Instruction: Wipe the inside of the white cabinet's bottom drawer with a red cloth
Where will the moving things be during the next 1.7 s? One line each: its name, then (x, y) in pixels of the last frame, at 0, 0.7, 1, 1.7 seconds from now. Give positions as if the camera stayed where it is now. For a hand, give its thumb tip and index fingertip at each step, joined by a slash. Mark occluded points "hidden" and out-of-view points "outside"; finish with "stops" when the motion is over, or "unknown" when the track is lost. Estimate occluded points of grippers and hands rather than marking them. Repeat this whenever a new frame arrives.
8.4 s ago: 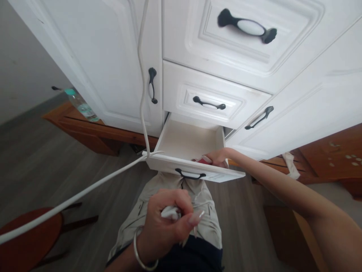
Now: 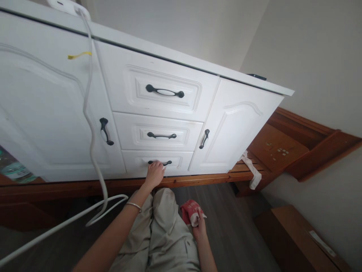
white drawer with black handle: (158, 162) (158, 163) (159, 163) (157, 183)
red and white cloth: (191, 212) (196, 206) (200, 201) (214, 186)
left hand: (164, 168)/(163, 169) (164, 169)/(165, 169) (164, 169)/(164, 169) (162, 202)/(164, 201)
right hand: (196, 208)/(194, 209) (201, 204)/(201, 202) unknown

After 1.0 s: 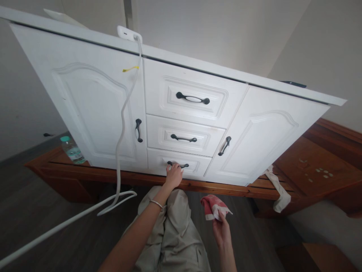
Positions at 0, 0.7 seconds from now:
white drawer with black handle: (178, 164) (175, 183)
red and white cloth: (216, 210) (233, 198)
left hand: (182, 170)/(182, 171) (178, 202)/(180, 201)

